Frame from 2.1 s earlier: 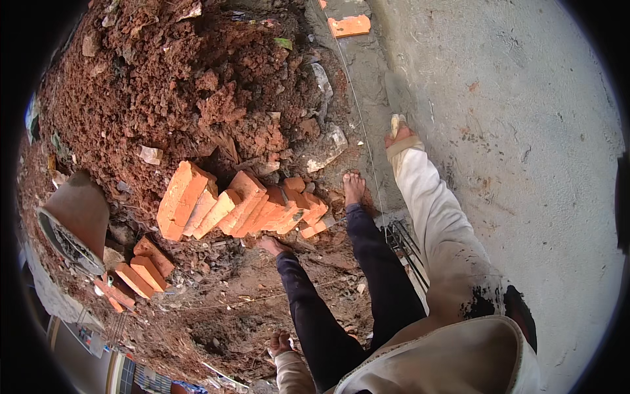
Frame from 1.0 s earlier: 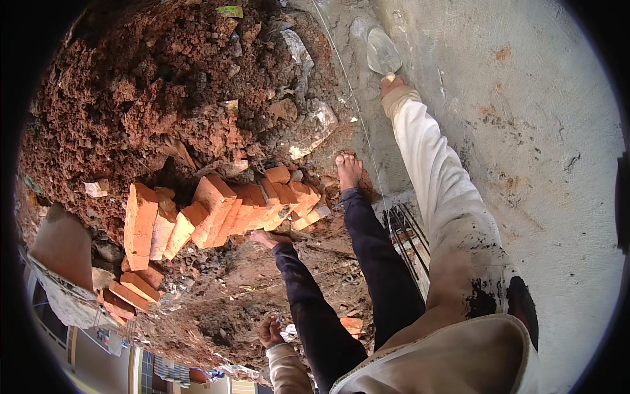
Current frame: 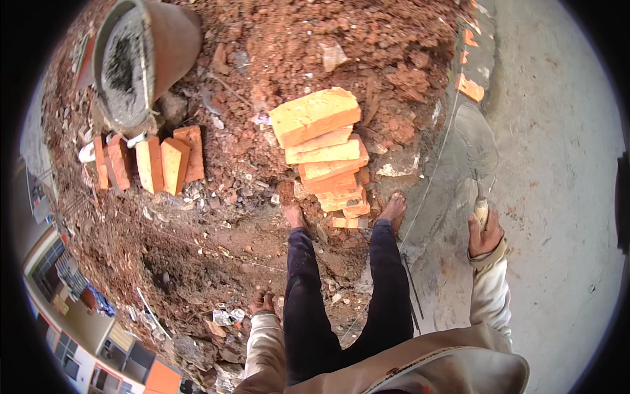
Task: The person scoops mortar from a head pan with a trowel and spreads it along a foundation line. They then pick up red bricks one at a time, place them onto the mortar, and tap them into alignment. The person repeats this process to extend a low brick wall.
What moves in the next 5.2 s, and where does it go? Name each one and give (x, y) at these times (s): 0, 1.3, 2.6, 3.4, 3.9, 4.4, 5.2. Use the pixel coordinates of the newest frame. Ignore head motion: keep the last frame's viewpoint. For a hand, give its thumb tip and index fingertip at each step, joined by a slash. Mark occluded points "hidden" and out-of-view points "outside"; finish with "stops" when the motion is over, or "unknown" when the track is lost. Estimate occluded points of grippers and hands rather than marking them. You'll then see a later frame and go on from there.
steel trowel with pale handle: (478, 163) (83, 84) (439, 199) (423, 226) (407, 233) (417, 218) (132, 77)
left hand: (270, 292)/(268, 287) (246, 310)/(245, 313) (231, 285)/(230, 281) (247, 283)/(244, 277) (217, 262)/(215, 255) (225, 269)/(224, 265) (255, 297)/(255, 292)
right hand: (473, 218)/(483, 202) (82, 111)/(105, 80) (431, 223)/(436, 223) (416, 248)/(423, 245) (390, 234)/(388, 240) (401, 258)/(412, 248) (131, 109)/(143, 99)

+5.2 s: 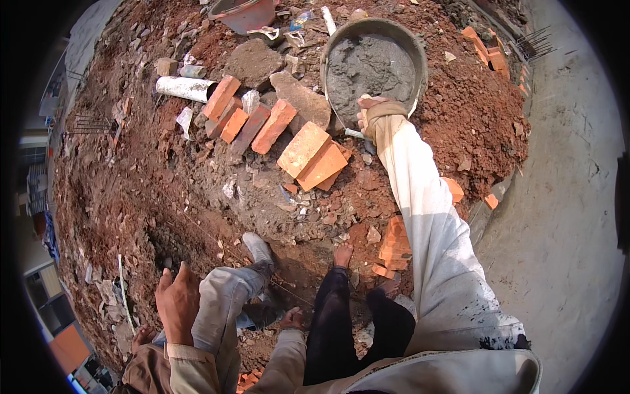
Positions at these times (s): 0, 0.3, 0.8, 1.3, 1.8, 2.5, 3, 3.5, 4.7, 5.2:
steel trowel with pale handle: (364, 91) (356, 85) (463, 154) (468, 267) (471, 253) (458, 235) (466, 227) (463, 247) (441, 261) (429, 263)
left hand: (293, 313)/(291, 309) (295, 311)/(293, 307) (284, 307)/(284, 305) (315, 303)/(310, 298) (335, 300)/(330, 297) (335, 303)/(331, 299) (345, 298)/(341, 297) (334, 295)/(329, 292) (329, 255)/(325, 250) (328, 253)/(324, 247)
right hand: (349, 109)/(351, 108) (355, 101)/(356, 97) (469, 213)/(464, 183) (459, 282)/(462, 275) (453, 262)/(459, 262) (454, 244)/(453, 248) (462, 239)/(465, 240) (456, 254)/(456, 256) (432, 255)/(428, 256) (416, 268)/(410, 270)

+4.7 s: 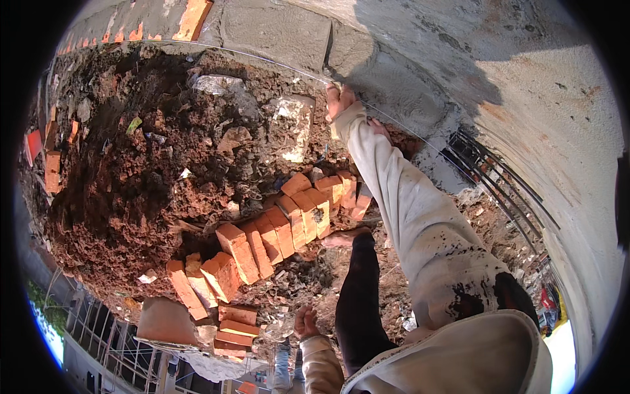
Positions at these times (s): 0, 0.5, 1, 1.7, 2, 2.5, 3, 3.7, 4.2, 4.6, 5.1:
steel trowel with pale handle: (343, 56) (351, 82) (355, 64) (382, 113) (409, 119) (388, 131) (403, 131) (466, 136) (453, 156) (452, 141) (280, 17)
red clay brick: (186, 290) (186, 290) (186, 290) (186, 290) (186, 290) (190, 282) (172, 299) (216, 19) (229, 22) stops
left hand: (306, 312)/(305, 308) (305, 312)/(302, 307) (306, 311)/(302, 306) (313, 312)/(311, 307) (285, 299)/(270, 299) (216, 298)/(182, 289) (195, 320)/(178, 296) (223, 30)/(194, 21) (233, 27)/(209, 18) (235, 28)/(210, 18) (229, 36)/(222, 30)
right hand: (327, 89)/(333, 90) (357, 120)/(363, 120) (364, 104)/(374, 101) (388, 151)/(391, 143) (431, 146)/(431, 149) (413, 164)/(421, 170) (426, 158)/(424, 150) (485, 187)/(490, 186) (481, 183)/(485, 181) (483, 186)/(486, 181) (338, 53)/(334, 30)

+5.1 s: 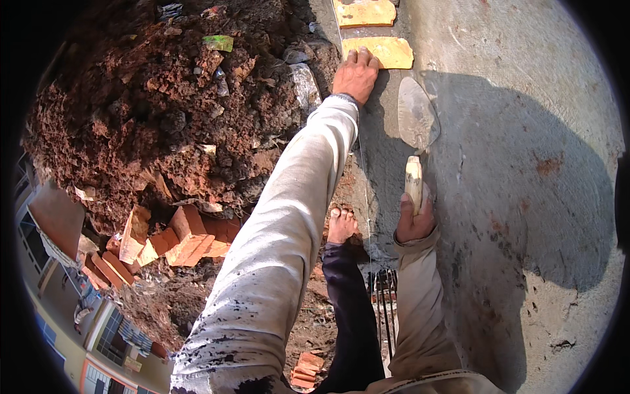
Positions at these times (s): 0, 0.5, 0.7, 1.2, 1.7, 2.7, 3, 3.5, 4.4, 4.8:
steel trowel with pale handle: (417, 128) (419, 87) (441, 111) (381, 255) (357, 253) (404, 288) (393, 288) (397, 262) (394, 220) (370, 138)
chipped red clay brick: (135, 234) (135, 234) (135, 234) (135, 234) (132, 232) (393, 92) (394, 89) (386, 91) (357, 123) (277, 245)
left hand: (370, 69)/(373, 57) (372, 69)/(376, 56) (377, 88)/(378, 67) (159, 264)/(133, 250) (140, 251)/(123, 227) (378, 110)/(388, 75) (382, 102)/(392, 72) (391, 119)/(403, 91) (367, 151)/(344, 109) (294, 268)/(258, 232)
right hand: (408, 202)/(425, 185) (406, 156)/(425, 132) (408, 191)/(431, 171) (379, 308)/(387, 298) (343, 311)/(354, 300) (381, 334)/(389, 327) (375, 335)/(378, 332) (378, 313)/(386, 300) (376, 278)/(379, 268) (361, 192)/(380, 181)

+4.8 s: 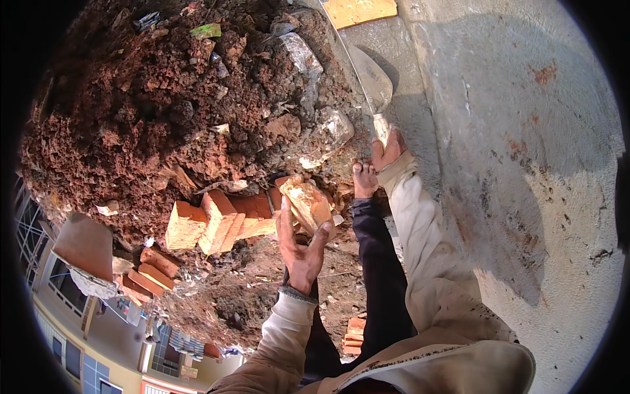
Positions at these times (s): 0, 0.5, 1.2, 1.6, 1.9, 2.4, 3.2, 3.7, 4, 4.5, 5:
steel trowel with pale handle: (372, 89) (362, 73) (405, 122) (426, 210) (430, 206) (429, 194) (402, 64) (401, 60) (396, 60) (387, 55) (412, 122)
chipped red clay brick: (306, 206) (301, 223) (323, 161) (384, 39) (381, 44) (377, 43) (368, 46) (371, 45) (363, 46) (375, 40) (375, 40)
left hand: (327, 225)/(285, 198) (320, 242)/(278, 215) (335, 182)/(301, 145) (379, 52)/(379, 27) (379, 50)/(382, 32) (375, 55)/(376, 30) (371, 64)/(370, 54) (374, 65)/(373, 58) (373, 73)/(371, 57) (250, 263)/(238, 255) (189, 243)/(164, 235)
right hand: (375, 142)/(392, 128) (356, 123)/(372, 113) (402, 178)/(414, 167) (418, 254)/(430, 239) (423, 254)/(433, 242) (422, 243)/(432, 229) (402, 123)/(416, 100) (405, 123)/(417, 99) (405, 123)/(417, 100) (389, 119)/(404, 102) (385, 179)/(413, 157)

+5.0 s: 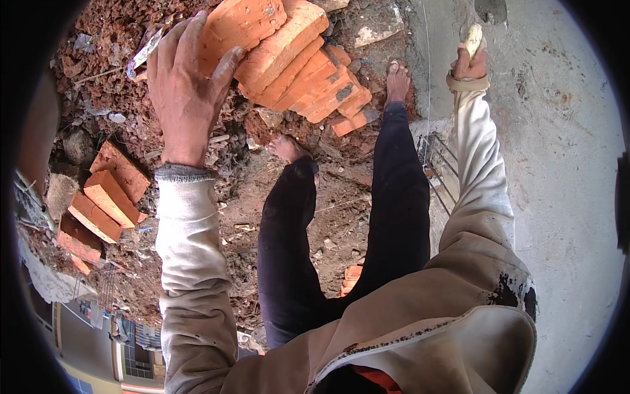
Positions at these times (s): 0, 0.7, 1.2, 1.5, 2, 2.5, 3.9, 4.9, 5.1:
steel trowel with pale handle: (486, 15) (472, 65) outside outside (489, 7) (503, 24) (475, 17) (495, 21) (503, 18)
red clay brick: (239, 28) (240, 12) (365, 51) (427, 32) outside outside (435, 2) (466, 37) (466, 37)
left hand: (236, 49)/(211, 11) (233, 45)/(207, 13) (369, 89)/(356, 16) (420, 34)/(428, 18) outside (433, 4)/outside outside (441, 25)/(440, 10) (329, 29)/(288, 2)
right hand: (460, 51)/(475, 44) (455, 108)/(466, 100) (431, 15)/(440, 6) (443, 11)/(449, 2) (471, 33)/(476, 24) (491, 56)/(499, 45) (470, 51)/(477, 39) (481, 51)/(489, 38) (488, 51)/(496, 36)

